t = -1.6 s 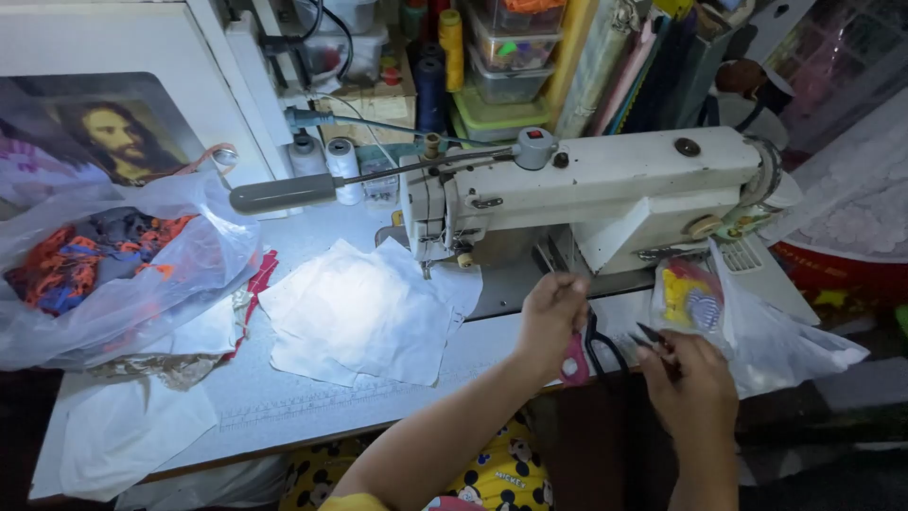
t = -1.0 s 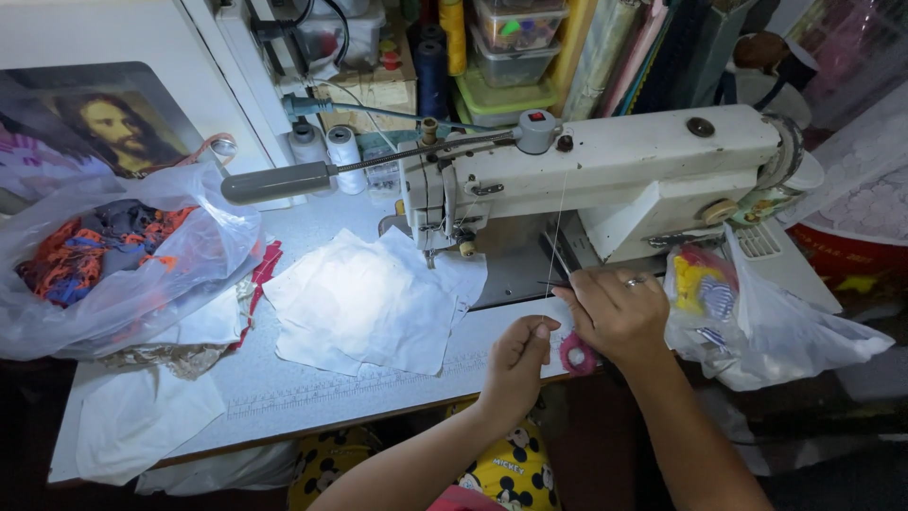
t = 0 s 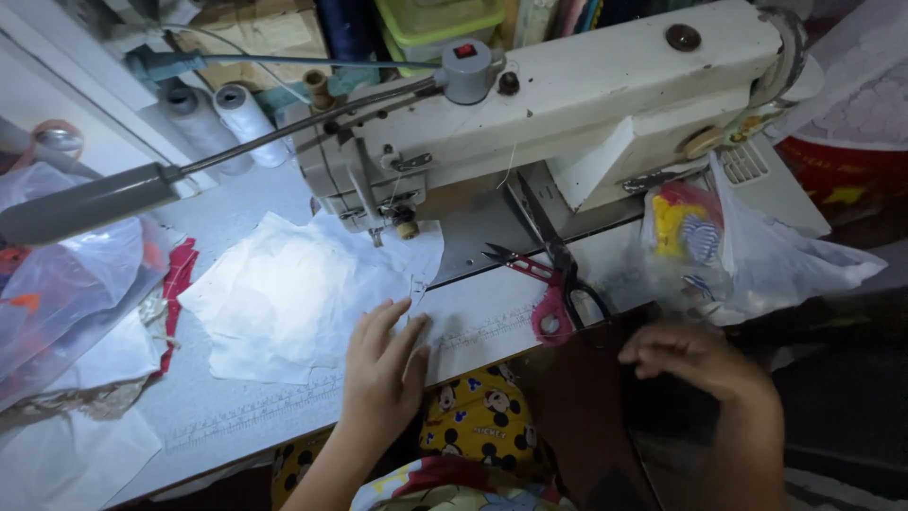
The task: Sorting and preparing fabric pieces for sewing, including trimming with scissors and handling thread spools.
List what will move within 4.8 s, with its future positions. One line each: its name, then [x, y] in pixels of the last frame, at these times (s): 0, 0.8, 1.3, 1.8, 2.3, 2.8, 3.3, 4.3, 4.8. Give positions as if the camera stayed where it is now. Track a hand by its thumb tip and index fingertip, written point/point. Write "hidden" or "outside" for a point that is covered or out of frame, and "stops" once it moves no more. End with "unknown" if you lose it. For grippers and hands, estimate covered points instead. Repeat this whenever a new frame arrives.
off-white thread spool: hidden hidden hidden [460, 446] [196, 439] [176, 408] [159, 402] [173, 409] outside
left hand: [423, 347]/[421, 318] [493, 334]/[474, 296] [475, 343]/[456, 304] [422, 507]/[413, 438] [202, 456]/[233, 412] [219, 421]/[178, 386] [180, 416]/[191, 385] [160, 426]/[209, 388] [232, 505]/[275, 468]
right hand: [642, 350]/[624, 352] [531, 327]/[519, 317] unknown

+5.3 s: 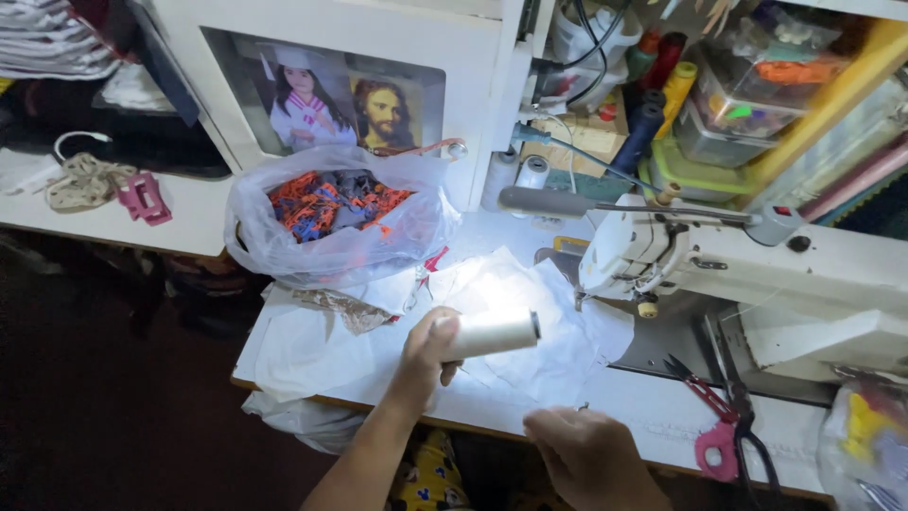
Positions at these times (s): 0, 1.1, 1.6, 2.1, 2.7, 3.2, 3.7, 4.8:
off-white thread spool: [490, 334] [481, 260] [559, 211] [608, 200] [602, 191] stops
gray thread spool: [499, 177] [499, 177] [499, 177] [499, 177] [496, 176] [535, 261] [677, 396] [703, 444]
left hand: [454, 322]/[468, 333] [443, 253]/[468, 264] [464, 259]/[464, 244] [510, 329]/[520, 295] [510, 343]/[516, 305] [506, 329]/[504, 305] [500, 314]/[502, 300] [622, 439]/[626, 448]
right hand: [548, 434]/[540, 440] [526, 365]/[524, 365] [542, 218]/[578, 216] [594, 210]/[627, 212] [495, 193]/[503, 161] [526, 280]/[570, 262] [668, 393]/[717, 382] [698, 452]/[755, 421]

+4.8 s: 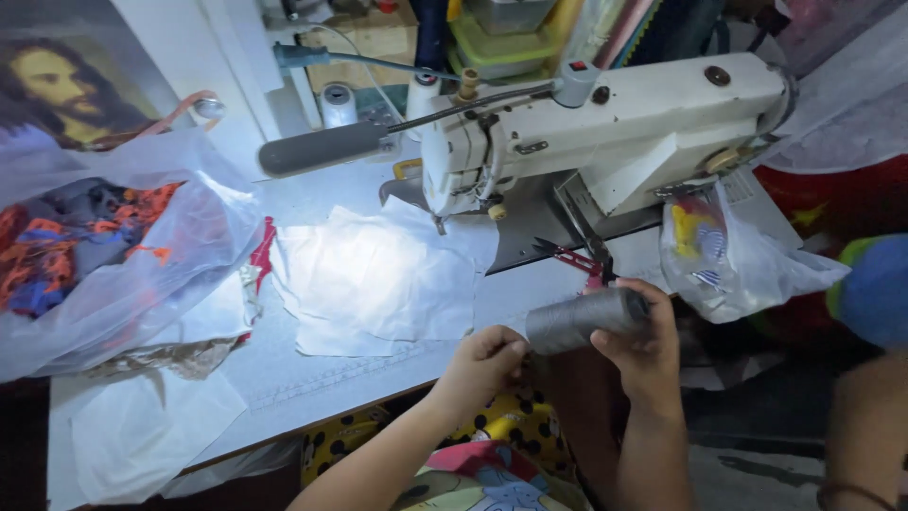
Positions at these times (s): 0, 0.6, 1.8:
gray thread spool: [586, 321] [601, 375] hidden
left hand: [522, 346]/[529, 351] [546, 384]/[545, 392] [587, 363]/[587, 369]
right hand: [584, 331]/[619, 280] [597, 395]/[589, 360] [559, 395]/[552, 389]

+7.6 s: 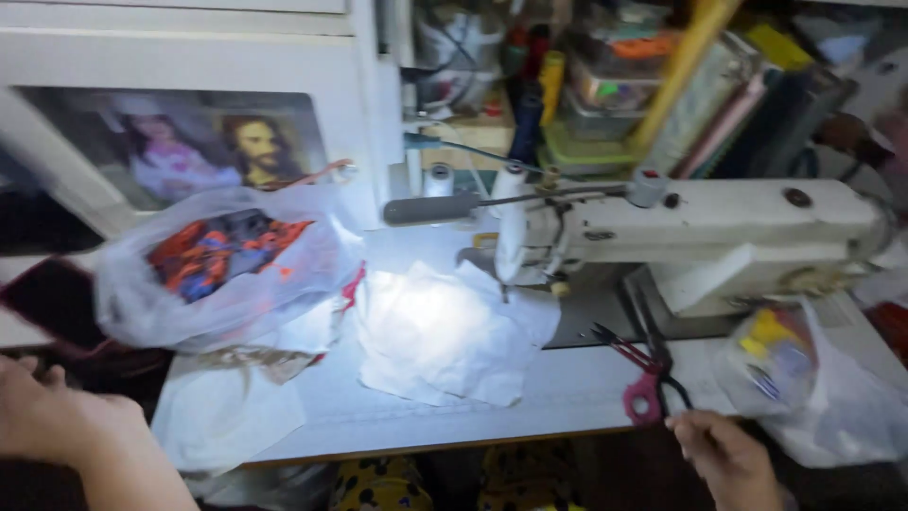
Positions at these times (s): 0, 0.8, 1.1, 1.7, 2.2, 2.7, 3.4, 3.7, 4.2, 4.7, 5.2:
left hand: [47, 360]/[35, 382] [618, 279]/[639, 275] [627, 283]/[648, 286] [633, 292]/[637, 296] [666, 258]/[667, 264] [653, 253]/[657, 257] [665, 275]/[647, 255] [634, 262]/[638, 250] [656, 270]/[657, 266] [636, 289]/[631, 281] [636, 295]/[632, 300]
right hand: [679, 424]/[669, 420] [691, 292]/[685, 300] [689, 288]/[683, 299] [672, 284]/[656, 284] [679, 259]/[670, 260] [670, 267]/[664, 269] [677, 267]/[674, 269] [682, 263]/[673, 266] [675, 266]/[670, 270] stops

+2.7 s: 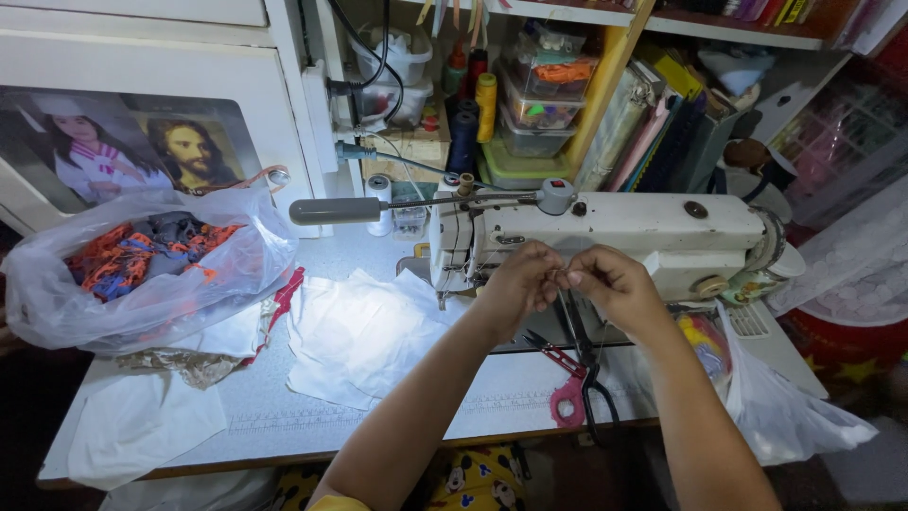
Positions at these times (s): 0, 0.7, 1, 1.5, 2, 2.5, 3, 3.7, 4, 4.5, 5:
large scissors with pink and black handles: [586, 362] [586, 362] [586, 362] [586, 362] [586, 362] [586, 362] [586, 362] [584, 356] [600, 344] [582, 322] [583, 317]
left hand: [555, 259]/[560, 264] [566, 279]/[552, 261] [538, 268]/[541, 257] [562, 276]/[565, 273] [543, 294]/[540, 286] [543, 299]/[542, 304] [516, 355]/[512, 341] [381, 378]/[381, 364] [384, 377]/[384, 366] [386, 370]/[389, 360] [437, 326]/[421, 292]
right hand: [567, 272]/[563, 274] [569, 270]/[567, 272] [576, 267]/[570, 270] [572, 270]/[569, 274] [578, 277]/[576, 280] [575, 275]/[572, 277] [591, 372]/[587, 343] [558, 422]/[583, 394] [589, 405]/[606, 379] [595, 366]/[589, 354] [454, 303]/[457, 290]

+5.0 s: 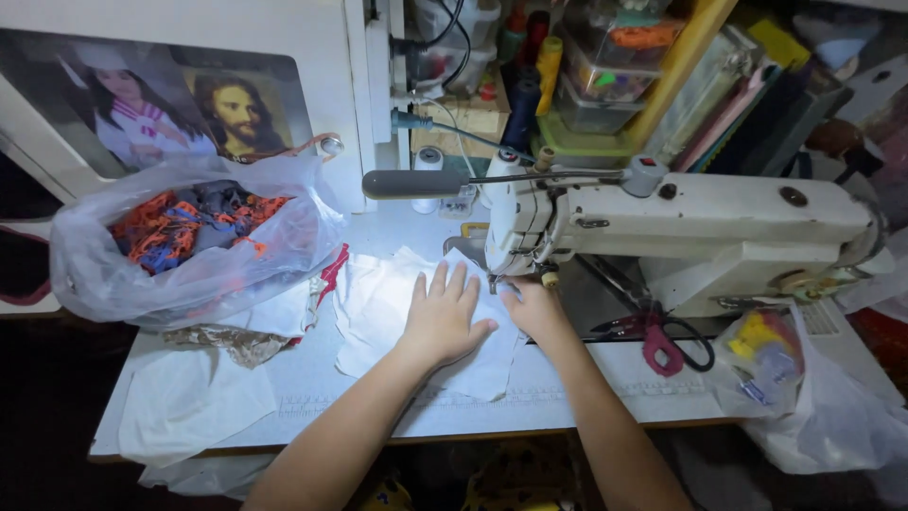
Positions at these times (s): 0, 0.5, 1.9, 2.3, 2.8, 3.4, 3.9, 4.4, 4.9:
red thread snips: [620, 325] [620, 325] [620, 325] [620, 325] [621, 326] [504, 297] [515, 328] [509, 336] [516, 317]
left hand: [494, 319]/[474, 281] [493, 314]/[474, 284] [501, 415]/[515, 428] [450, 351]/[471, 365] [449, 285]/[461, 277] [474, 288]/[480, 280] [496, 291]/[488, 286] [494, 289]/[485, 287] [478, 288]/[481, 290]
right hand: [501, 292]/[504, 278] [520, 295]/[516, 299] unknown

